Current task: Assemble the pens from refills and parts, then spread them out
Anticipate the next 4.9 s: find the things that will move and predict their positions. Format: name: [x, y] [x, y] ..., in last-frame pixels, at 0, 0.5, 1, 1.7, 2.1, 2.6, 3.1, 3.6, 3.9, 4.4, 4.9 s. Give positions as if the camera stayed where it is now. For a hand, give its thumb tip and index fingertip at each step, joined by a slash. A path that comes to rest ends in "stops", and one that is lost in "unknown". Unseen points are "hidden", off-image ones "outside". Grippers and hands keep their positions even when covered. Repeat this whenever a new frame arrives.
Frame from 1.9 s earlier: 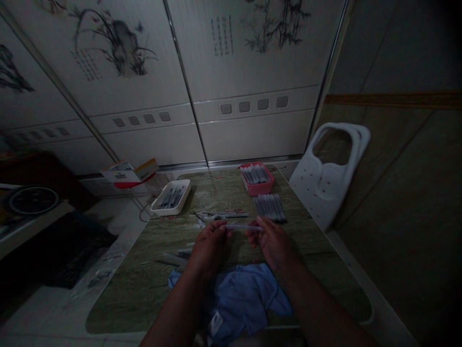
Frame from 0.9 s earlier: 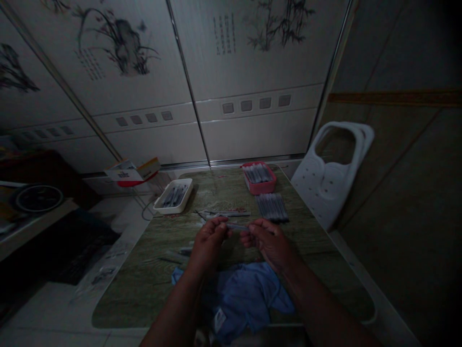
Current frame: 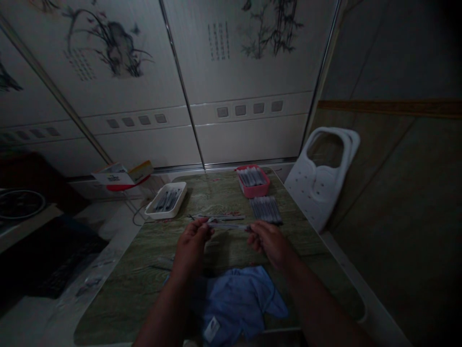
translucent capped pen: [229, 227] [226, 230] [268, 203] [274, 208] [273, 211] [273, 211] [273, 211] [273, 211] [273, 211] [273, 211] hidden
translucent pen barrel: hidden hidden hidden hidden hidden hidden hidden hidden hidden [203, 247] [232, 238]
left hand: [208, 224]/[207, 220] [206, 224]/[205, 217] [197, 222]/[195, 218] [187, 226]/[187, 223] [183, 227]/[184, 224] [160, 230]/[162, 226] [178, 254]/[184, 251] [182, 257]/[187, 254] [184, 257]/[189, 254] [192, 253]/[195, 253] [197, 260]/[202, 257]
right hand: [252, 225]/[248, 232] [245, 234]/[246, 242] [276, 213]/[275, 216] [273, 221]/[275, 226] [272, 223]/[272, 225] [265, 223]/[265, 223] [244, 236]/[244, 236] [238, 239]/[238, 240] [232, 245]/[232, 247] [204, 255]/[202, 255] [233, 227]/[234, 237]

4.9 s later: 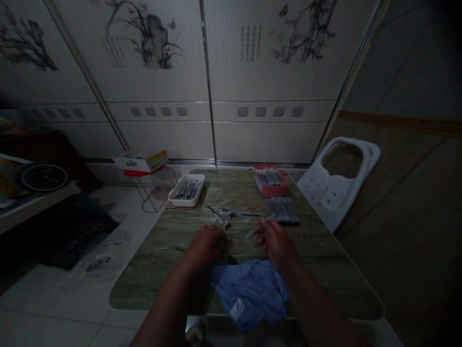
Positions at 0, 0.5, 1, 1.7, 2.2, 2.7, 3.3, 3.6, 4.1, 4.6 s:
translucent pen barrel: [259, 228] [260, 228] [255, 226] [246, 243] [247, 240] [250, 233] [253, 230] [255, 228] [255, 228] [250, 231]
thin dark pen refill: hidden hidden [222, 223] [212, 216] [228, 223] [243, 227] hidden hidden hidden hidden
left hand: [224, 246]/[227, 243] [225, 246]/[227, 246] [223, 215]/[220, 204] [206, 207]/[197, 201] [222, 211]/[219, 206] [243, 223]/[241, 216] [233, 218]/[230, 209] [219, 234]/[219, 231] [220, 239]/[221, 238] [221, 220]/[222, 216]
right hand: [262, 219]/[260, 228] [262, 219]/[260, 228] [250, 227]/[246, 233] [238, 246]/[235, 248] [239, 243]/[234, 239] [243, 236]/[239, 232] [247, 233]/[246, 231] [251, 229]/[248, 228] [251, 230]/[248, 227] [246, 234]/[243, 231]

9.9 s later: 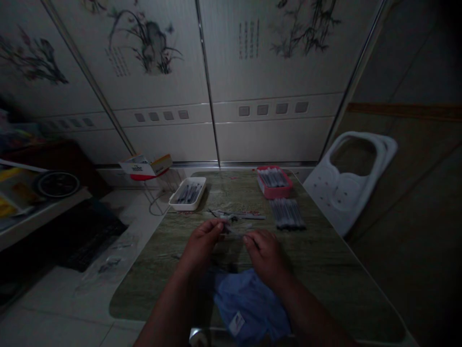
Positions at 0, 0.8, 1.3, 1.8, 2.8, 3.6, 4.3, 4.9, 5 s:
translucent pen barrel: [241, 236] [242, 234] [241, 236] [239, 238] [239, 243] [261, 228] [265, 230] [273, 226] [274, 226]
left hand: [225, 224]/[226, 225] [224, 223]/[226, 227] [224, 224]/[226, 222] [225, 224]/[226, 222] [229, 227]/[232, 226] [216, 237]/[214, 239] [234, 236]/[240, 222] [252, 235]/[256, 235] [251, 235]/[257, 230]
right hand: [246, 239]/[243, 242] [246, 239]/[242, 244] [244, 242]/[243, 249] [240, 245]/[240, 245] [242, 245]/[239, 252] [259, 227]/[260, 232] [265, 225]/[266, 229] [275, 221]/[276, 228] [275, 221]/[277, 228]

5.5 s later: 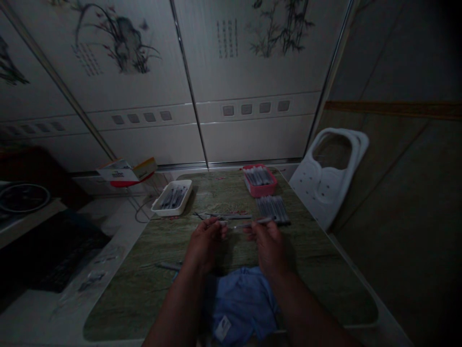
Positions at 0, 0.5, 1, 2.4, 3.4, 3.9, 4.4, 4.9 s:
translucent pen barrel: [255, 224] [253, 223] [246, 225] [243, 231] [233, 225] [243, 222] [283, 209] [282, 210]
left hand: [222, 223]/[218, 221] [226, 225]/[223, 223] [227, 226]/[224, 225] [228, 226]/[225, 227] [213, 222]/[210, 224] [212, 222]/[206, 217] [206, 223]/[204, 222] [197, 223]/[196, 222]
right hand: [254, 222]/[256, 222] [251, 222]/[253, 221] [252, 221]/[249, 223] [252, 224]/[242, 225] [257, 218]/[251, 223] [258, 229]/[259, 236] [290, 217]/[289, 222] [290, 217]/[286, 222]

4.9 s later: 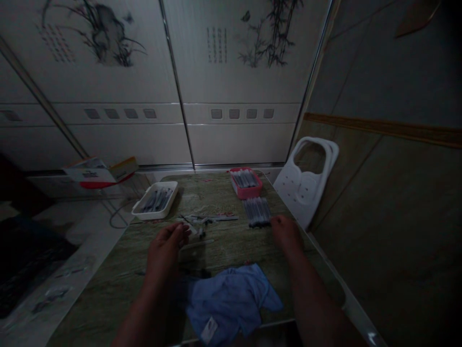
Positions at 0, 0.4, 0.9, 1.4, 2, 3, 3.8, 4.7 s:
thin dark pen refill: hidden hidden hidden hidden [220, 231] [229, 225] [232, 224] hidden
translucent pen barrel: hidden [202, 244] [202, 244] [202, 244] hidden [190, 231] [195, 232] [237, 238]
left hand: [185, 225]/[183, 225] [175, 227]/[173, 225] [189, 256]/[193, 255] [192, 259]/[195, 259] [204, 243]/[205, 238] [189, 230]/[182, 225] [195, 233]/[190, 231] [232, 251]/[233, 247]
right hand: [274, 218]/[270, 222] [269, 216]/[268, 216] [245, 225]/[244, 227] [235, 233]/[233, 236] [240, 228]/[238, 234] [248, 222]/[247, 228] [251, 220]/[250, 225] [251, 217]/[249, 216]

